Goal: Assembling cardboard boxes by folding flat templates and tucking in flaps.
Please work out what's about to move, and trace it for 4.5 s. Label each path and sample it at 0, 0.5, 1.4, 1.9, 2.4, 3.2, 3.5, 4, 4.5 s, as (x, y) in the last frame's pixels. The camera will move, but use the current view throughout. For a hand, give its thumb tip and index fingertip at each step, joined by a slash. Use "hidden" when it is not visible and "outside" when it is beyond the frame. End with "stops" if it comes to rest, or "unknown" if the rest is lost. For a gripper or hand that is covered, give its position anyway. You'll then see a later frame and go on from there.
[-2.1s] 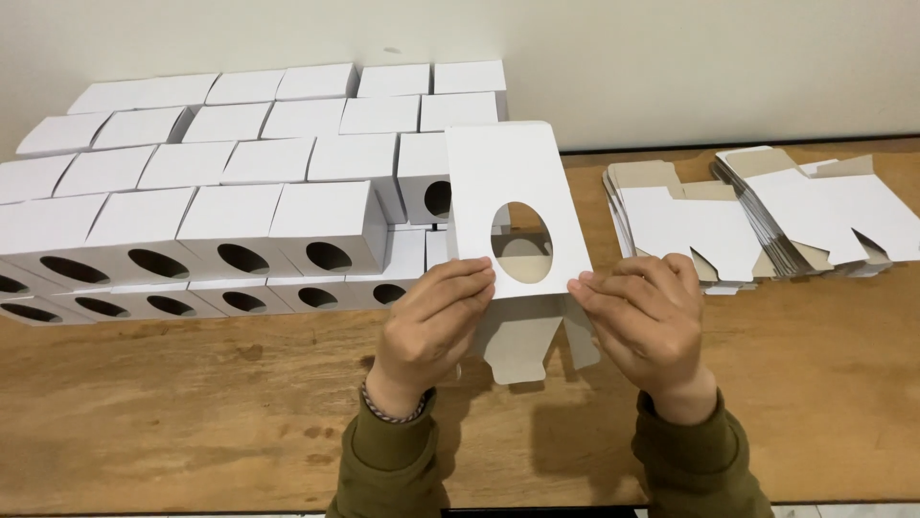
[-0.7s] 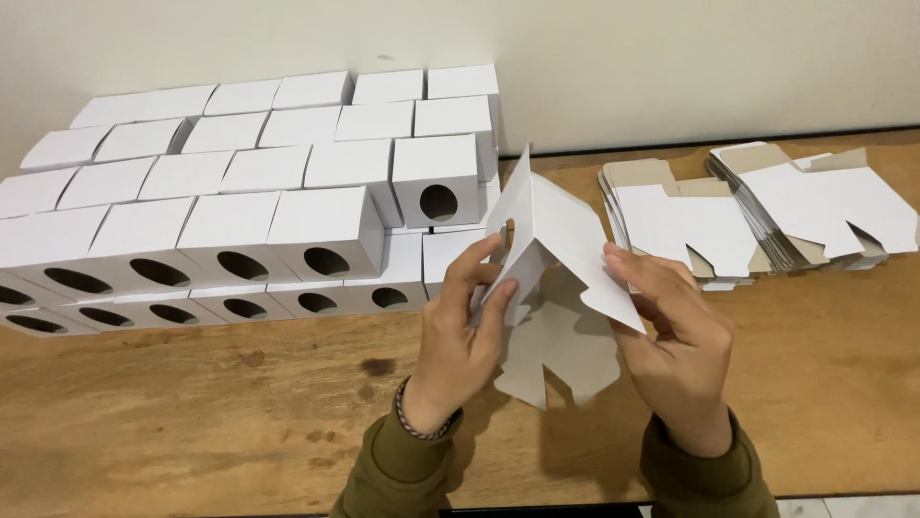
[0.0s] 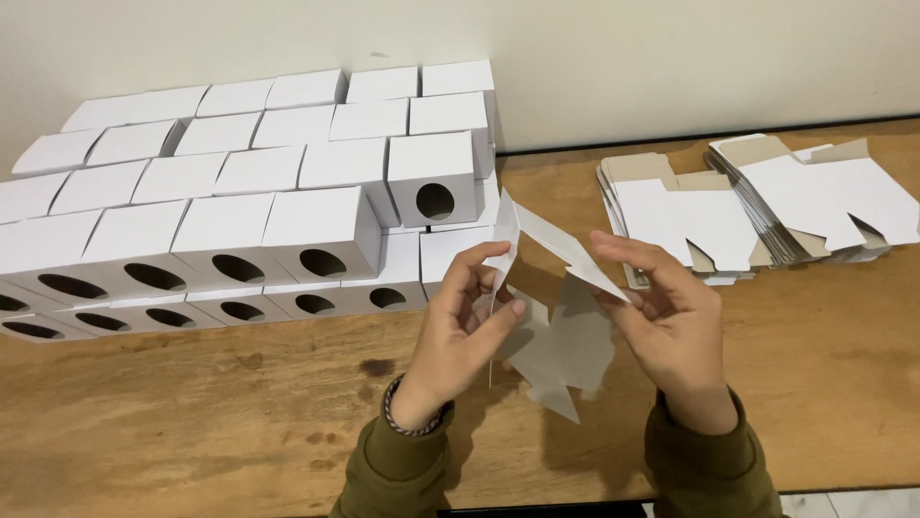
white cardboard box with oval window: (553, 295) (514, 297) (526, 272) (556, 271) (542, 272) (491, 262) (497, 262) (565, 293) (588, 326)
left hand: (510, 314)/(502, 252) (525, 311)/(493, 244) (521, 377)/(542, 302) (545, 353)/(526, 314) (513, 323)/(507, 338) (460, 300)/(463, 307) (461, 308)/(461, 314) (515, 343)/(503, 328) (530, 366)/(553, 296)
right hand: (589, 287)/(597, 253) (534, 386)/(567, 263) (577, 299)/(616, 301) (542, 328)/(557, 313) (533, 320)/(533, 320) (547, 342)/(573, 284) (591, 318)/(598, 316) (614, 320)/(622, 311) (629, 320)/(649, 301)

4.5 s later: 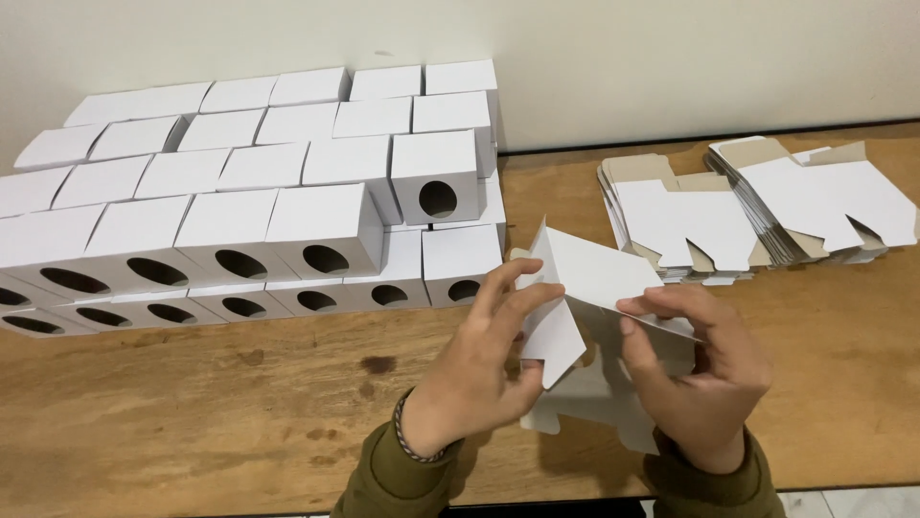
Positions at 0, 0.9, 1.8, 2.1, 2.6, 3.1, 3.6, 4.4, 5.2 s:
white cardboard box with oval window: (592, 319) (571, 304) (562, 246) (550, 245) (544, 241) (532, 248) (541, 259) (563, 292) (550, 304)
left hand: (534, 359)/(558, 290) (528, 352)/(540, 306) (507, 311)/(513, 294) (513, 298)/(514, 314) (507, 295)/(514, 306) (477, 297)/(486, 310) (487, 306)/(489, 303) (521, 354)/(578, 291) (521, 381)/(536, 323)
right hand: (633, 314)/(653, 295) (572, 358)/(576, 337) (566, 304)/(563, 315) (566, 306)/(558, 304) (589, 278)/(579, 289) (599, 290)/(612, 277) (610, 341)/(596, 284) (630, 306)/(620, 284) (618, 327)/(575, 337)

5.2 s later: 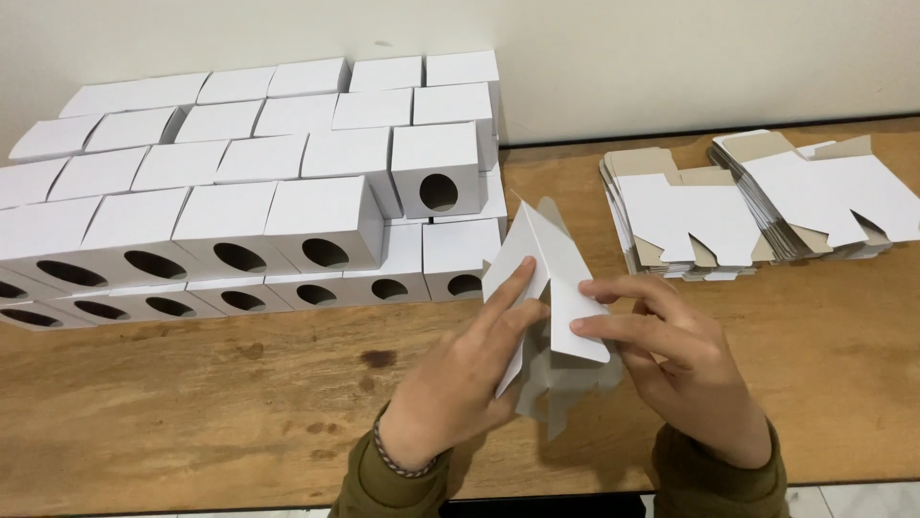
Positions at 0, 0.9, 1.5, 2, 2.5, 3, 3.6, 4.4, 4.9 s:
white cardboard box with oval window: (553, 299) (558, 289) (581, 259) (570, 245) (528, 251) (527, 251) (530, 252) (555, 268) (550, 286)
left hand: (524, 377)/(540, 318) (543, 355)/(578, 316) (577, 364)/(587, 352) (537, 316)/(548, 314) (517, 302)/(517, 316) (520, 300)/(520, 320) (471, 293)/(477, 306) (536, 321)/(512, 259) (488, 334)/(512, 271)
right hand: (623, 322)/(579, 332) (592, 327)/(603, 309) (622, 290)/(634, 273) (558, 316)/(566, 313) (593, 300)/(594, 311) (593, 300)/(589, 297) (625, 306)/(617, 274) (613, 317)/(599, 311) (624, 311)/(624, 307)

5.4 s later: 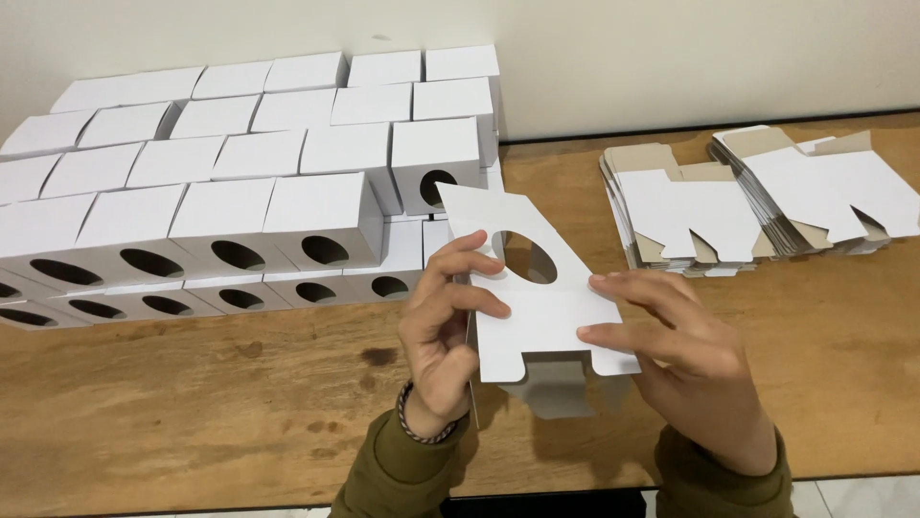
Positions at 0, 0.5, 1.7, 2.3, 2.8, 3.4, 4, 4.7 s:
white cardboard box with oval window: (539, 295) (545, 291) (557, 260) (557, 276) (538, 277) (541, 280) (531, 271) (511, 259)
left hand: (470, 346)/(502, 321) (489, 354)/(519, 319) (529, 279)/(511, 242) (540, 279)/(492, 230) (533, 278)/(491, 233) (539, 293)/(504, 239) (538, 294)/(499, 236) (477, 268)/(437, 216)
right hand: (634, 316)/(589, 334) (580, 348)/(589, 321) (624, 294)/(655, 265) (620, 309)/(590, 313) (592, 307)/(567, 308) (583, 312)/(571, 298) (592, 305)/(569, 276) (597, 343)/(576, 311)

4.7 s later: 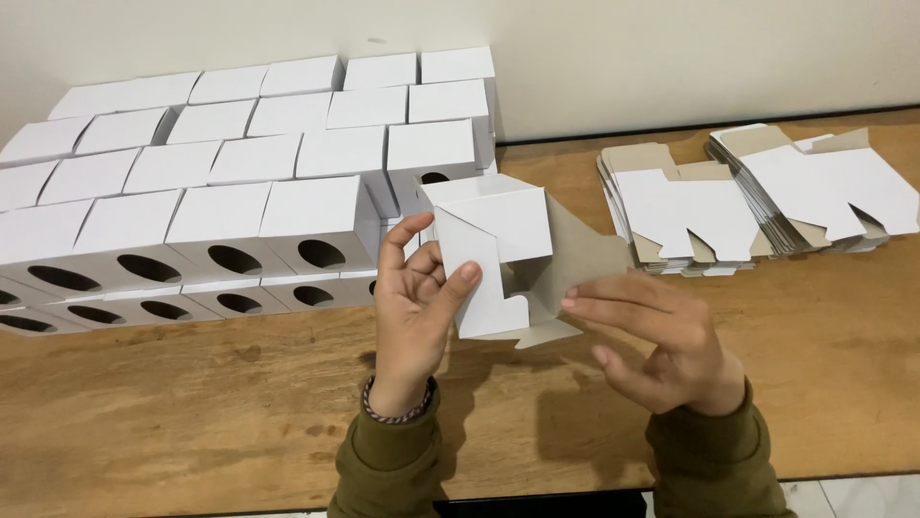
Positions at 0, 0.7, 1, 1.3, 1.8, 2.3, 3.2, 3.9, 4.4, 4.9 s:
white cardboard box with oval window: (503, 259) (526, 255) (521, 255) (521, 257) (511, 252) (500, 235) (550, 299) (544, 289) (545, 302) (539, 303)
left hand: (469, 268)/(430, 217) (517, 288)/(465, 221) (524, 290)/(472, 221) (526, 289)/(477, 222) (493, 276)/(438, 214) (501, 267)/(408, 213) (510, 395)/(465, 219) (504, 346)/(514, 251) (506, 356)/(510, 254) (494, 358)/(511, 253)
right hand: (589, 342)/(568, 311) (576, 290)/(581, 294) (582, 285)/(563, 286) (590, 283)/(568, 283) (538, 320)/(532, 302) (519, 320)/(501, 315) (607, 367)/(588, 255) (614, 297)/(601, 281) (569, 325)/(570, 291) (567, 308)/(560, 302)

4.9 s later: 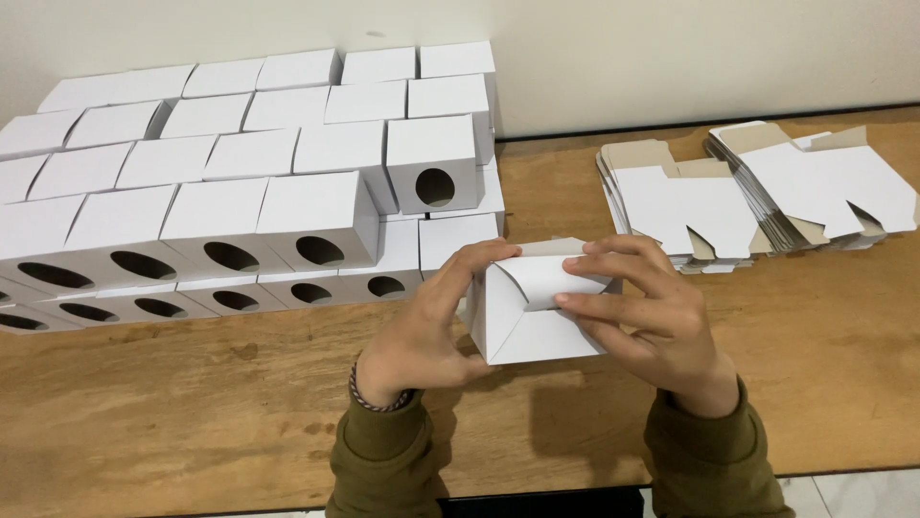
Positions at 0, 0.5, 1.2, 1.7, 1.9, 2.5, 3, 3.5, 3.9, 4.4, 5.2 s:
white cardboard box with oval window: (543, 302) (544, 304) (545, 307) (533, 280) (537, 273) (539, 225) (528, 218) (546, 225) (528, 225) (515, 251) (537, 276)
left hand: (498, 358)/(516, 252) (501, 357)/(516, 252) (509, 363)/(520, 285) (502, 336)/(487, 266) (503, 343)/(476, 262) (496, 298)/(457, 188) (445, 250)/(453, 225) (485, 302)/(463, 201) (479, 314)/(438, 237) (468, 328)/(439, 258) (484, 333)/(491, 264)
right hand: (572, 306)/(566, 301) (571, 301)/(561, 304) (546, 405)/(550, 309) (605, 364)/(624, 193) (642, 266)/(588, 218) (625, 234)/(608, 189) (621, 255)/(601, 198) (620, 286)/(632, 218) (584, 289)/(614, 205) (580, 308)/(593, 250) (588, 243)/(599, 290)

